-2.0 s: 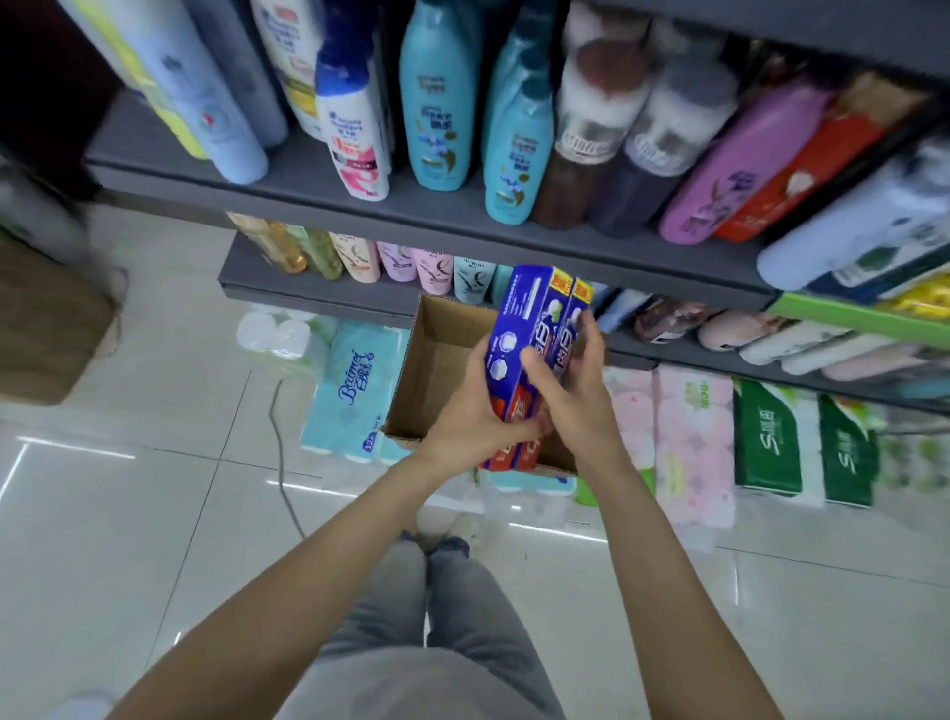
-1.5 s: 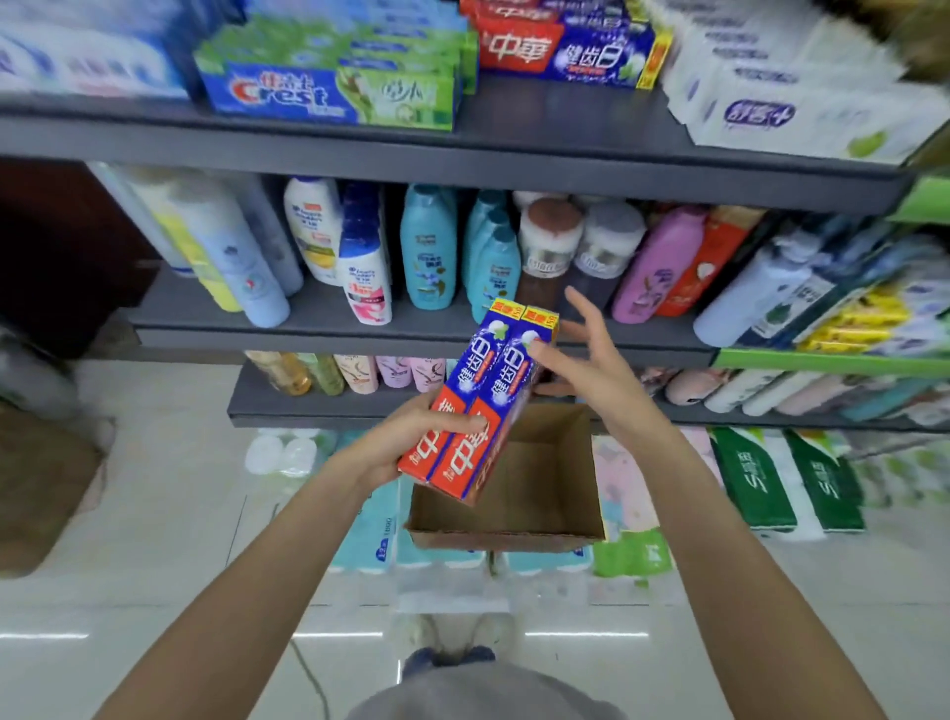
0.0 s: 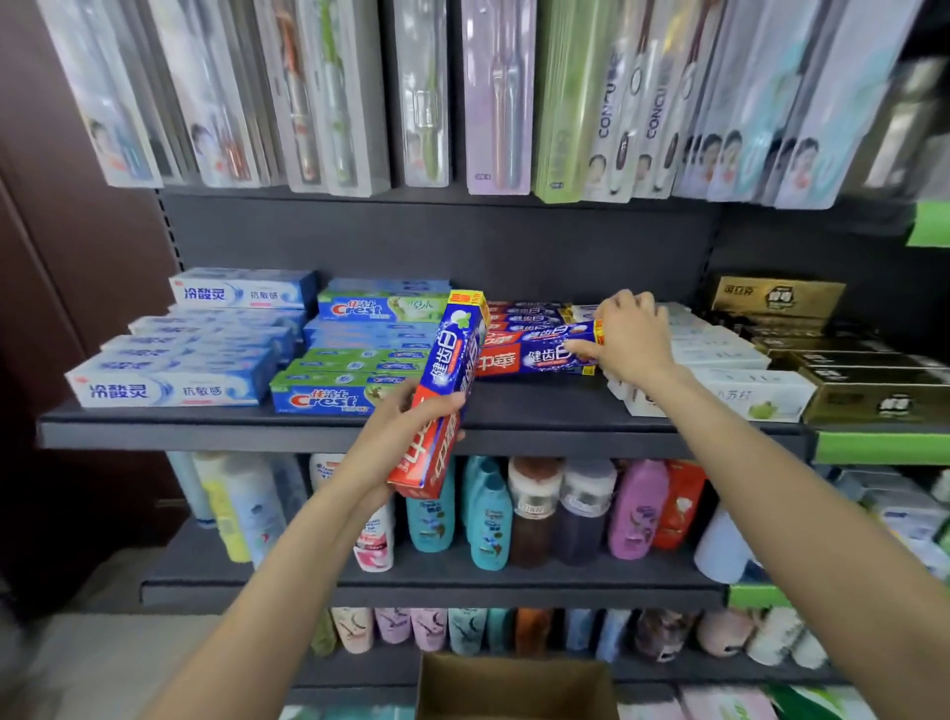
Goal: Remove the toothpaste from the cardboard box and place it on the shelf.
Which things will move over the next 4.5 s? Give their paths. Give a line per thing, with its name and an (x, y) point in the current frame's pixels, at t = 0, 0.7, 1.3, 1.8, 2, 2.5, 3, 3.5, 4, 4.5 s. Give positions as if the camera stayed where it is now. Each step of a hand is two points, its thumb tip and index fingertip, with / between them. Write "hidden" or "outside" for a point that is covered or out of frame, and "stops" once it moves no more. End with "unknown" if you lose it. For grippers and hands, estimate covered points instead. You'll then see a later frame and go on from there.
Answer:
red and blue toothpaste box: (441, 393) (494, 401) (522, 380) (541, 378) (511, 380) stops
row of gold toothpaste boxes: (846, 364) (846, 364) (846, 364) (846, 364) (846, 364) (867, 367) (839, 369) (855, 371) (818, 369) (795, 373)
left hand: (465, 396)/(453, 385) (535, 407)/(522, 378) (448, 384)/(434, 364) (528, 371)/(531, 358) (636, 372)/(642, 356) (879, 403)/(828, 333) (867, 403)/(829, 341) (892, 409)/(843, 341) (791, 321)/(757, 286) (773, 319)/(733, 294)
right hand: (562, 340)/(603, 310) (535, 402)/(502, 336) (555, 369)/(546, 345) (595, 395)/(596, 386) (724, 397)/(715, 388) (941, 344)/(911, 324) (904, 356)/(881, 336) (904, 354)/(881, 328) (853, 322)/(826, 302) (827, 307)/(814, 287)

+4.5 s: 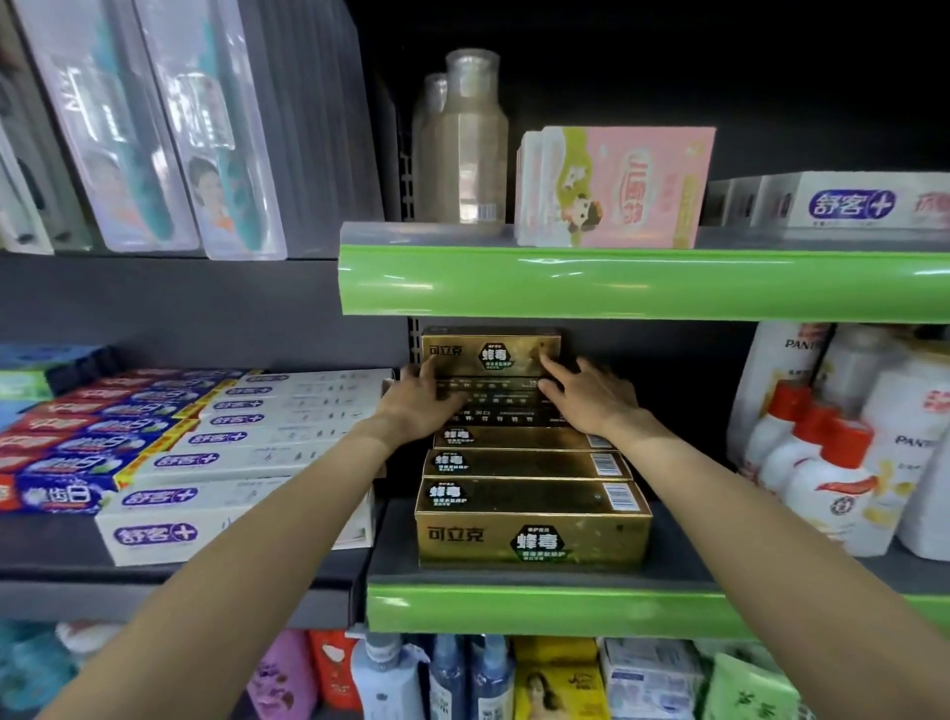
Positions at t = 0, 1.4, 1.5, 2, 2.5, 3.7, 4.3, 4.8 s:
left hand: (466, 395)/(440, 361) (481, 389)/(459, 362) (486, 383)/(472, 364) (506, 470)/(477, 412) (498, 430)/(473, 389) (487, 562)/(479, 436) (488, 551)/(469, 425) (502, 554)/(470, 427)
right hand: (540, 378)/(544, 351) (518, 389)/(532, 376) (526, 391)/(537, 376) (532, 447)/(544, 412) (520, 419)/(537, 385) (563, 567)/(556, 429) (542, 549)/(552, 432) (523, 557)/(509, 460)

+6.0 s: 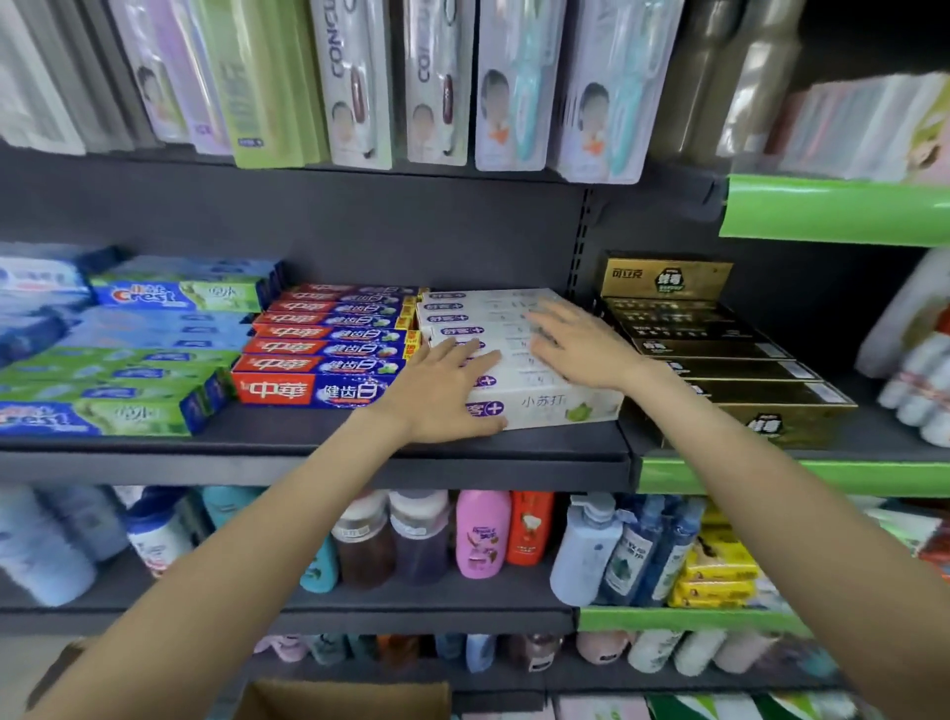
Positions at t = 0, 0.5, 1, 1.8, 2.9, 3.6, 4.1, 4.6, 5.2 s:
left hand: (503, 418)/(500, 345) (516, 412)/(506, 338) (499, 396)/(498, 327) (501, 308)/(462, 285) (464, 334)/(448, 307) (472, 312)/(452, 290) (492, 396)/(491, 334) (495, 395)/(490, 332) (264, 432)/(269, 383)
right hand: (534, 335)/(529, 309) (485, 317)/(482, 298) (487, 306)/(491, 293) (532, 308)/(545, 290) (530, 329)/(556, 309) (550, 317)/(565, 288) (553, 408)/(569, 331) (556, 399)/(553, 333) (404, 411)/(380, 374)

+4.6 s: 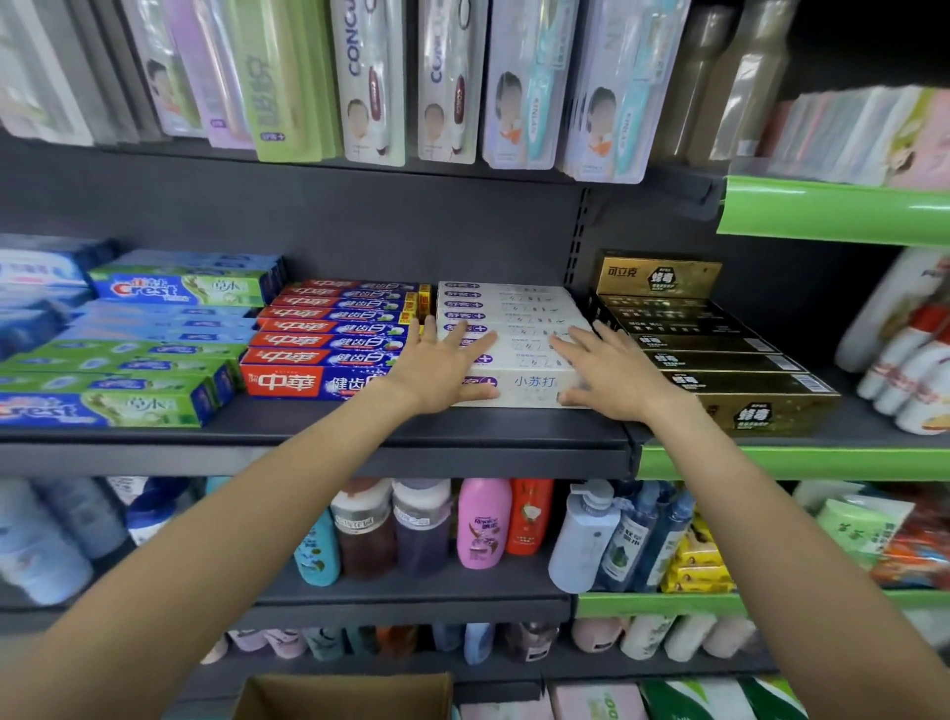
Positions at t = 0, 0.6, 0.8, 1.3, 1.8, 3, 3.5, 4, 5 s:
red and blue toothpaste box: (322, 379) (322, 379) (322, 381) (349, 386) (335, 386) (329, 384) (329, 382) (329, 382) (317, 384)
red and blue toothpaste box: (327, 356) (327, 356) (325, 358) (353, 363) (340, 363) (331, 361) stops
left hand: (498, 388)/(492, 327) (281, 420)/(283, 373) (286, 411)/(258, 322) (317, 391)/(319, 309) (308, 389)/(316, 307) (313, 383)/(321, 306) (313, 382)/(322, 306) (314, 383)/(321, 306) (326, 338)/(319, 300)
right hand: (558, 392)/(553, 328) (416, 401)/(391, 365) (363, 362)/(366, 322) (348, 325)/(373, 305) (329, 324)/(361, 308) (347, 289)/(383, 285) (347, 289)/(377, 284) (349, 289)/(384, 283) (333, 339)/(376, 315)

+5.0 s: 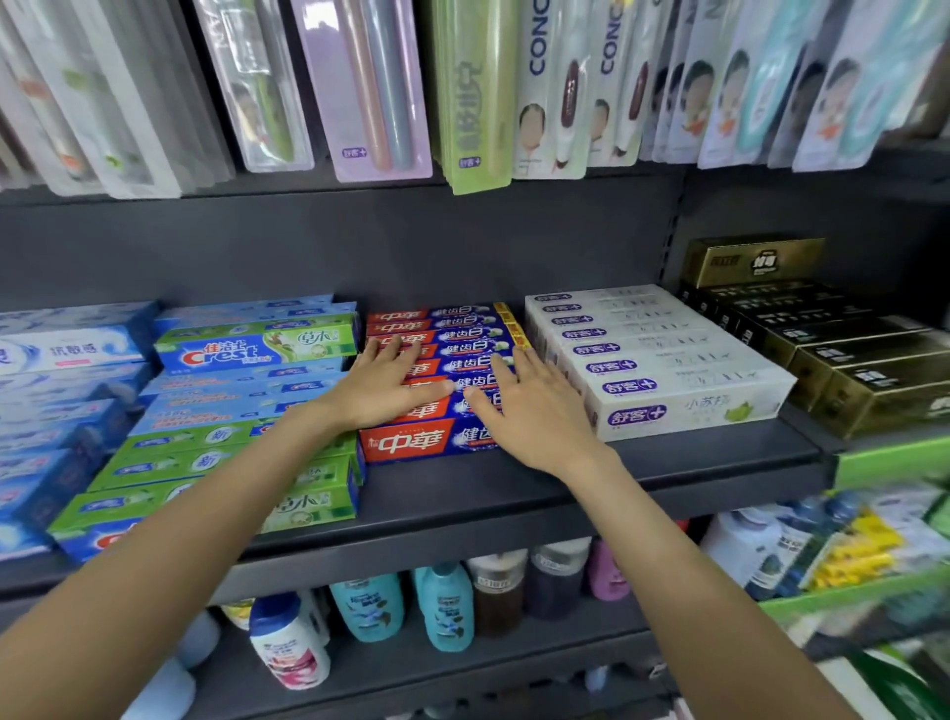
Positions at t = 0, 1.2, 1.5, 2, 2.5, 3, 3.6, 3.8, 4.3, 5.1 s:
green Crest toothpaste box: (257, 347) (257, 347) (257, 347) (257, 347) (257, 347) (238, 350) (242, 347) (251, 345) stops
left hand: (452, 383)/(418, 338) (457, 440)/(444, 362) (460, 439)/(439, 358) (256, 450)/(243, 391) (231, 452)/(221, 394) (184, 361)/(161, 299) (182, 360)/(209, 303) (193, 357)/(217, 302) stops
right hand: (471, 385)/(496, 348) (502, 422)/(507, 361) (501, 421)/(508, 361) (251, 429)/(276, 372) (245, 417)/(291, 376) (290, 341)/(318, 283) (254, 344)/(307, 291) (252, 360)/(307, 294) (267, 363)/(313, 295) (266, 364)/(312, 294)

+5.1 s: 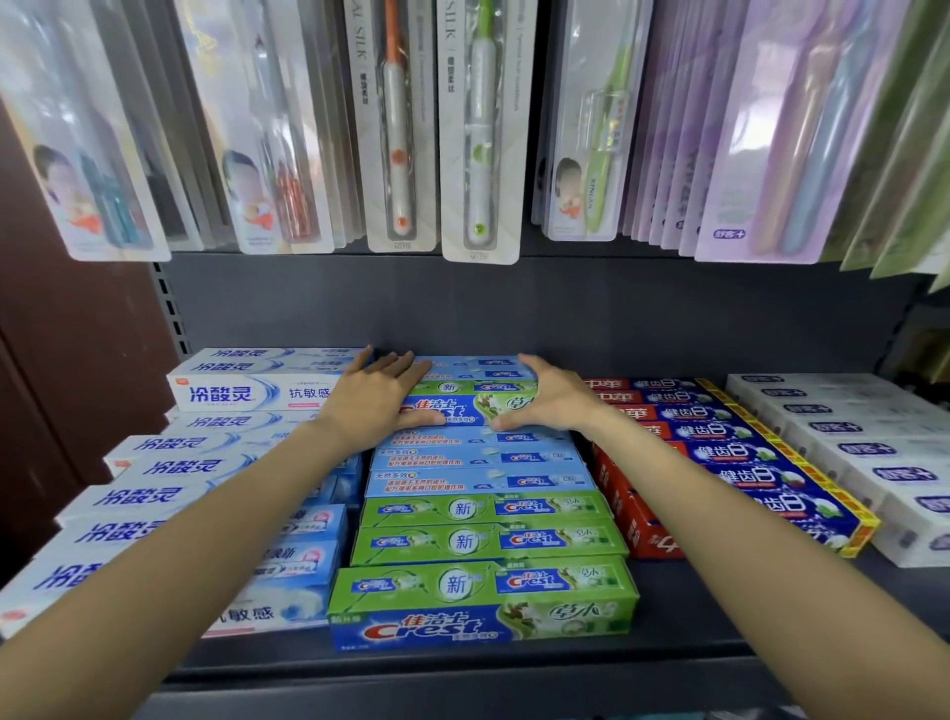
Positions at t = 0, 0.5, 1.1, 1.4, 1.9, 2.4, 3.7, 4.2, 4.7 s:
left hand: (448, 417)/(428, 355) (449, 415)/(430, 355) (450, 416)/(426, 355) (419, 420)/(405, 357) (361, 402)/(355, 370) (433, 379)/(398, 362) (416, 453)/(377, 387) (422, 441)/(386, 418) (405, 429)/(373, 408)
right hand: (488, 425)/(517, 354) (492, 422)/(520, 353) (497, 425)/(526, 350) (579, 420)/(584, 342) (517, 418)/(527, 353) (504, 426)/(526, 347) (517, 438)/(540, 361) (517, 444)/(543, 365) (526, 427)/(546, 358)

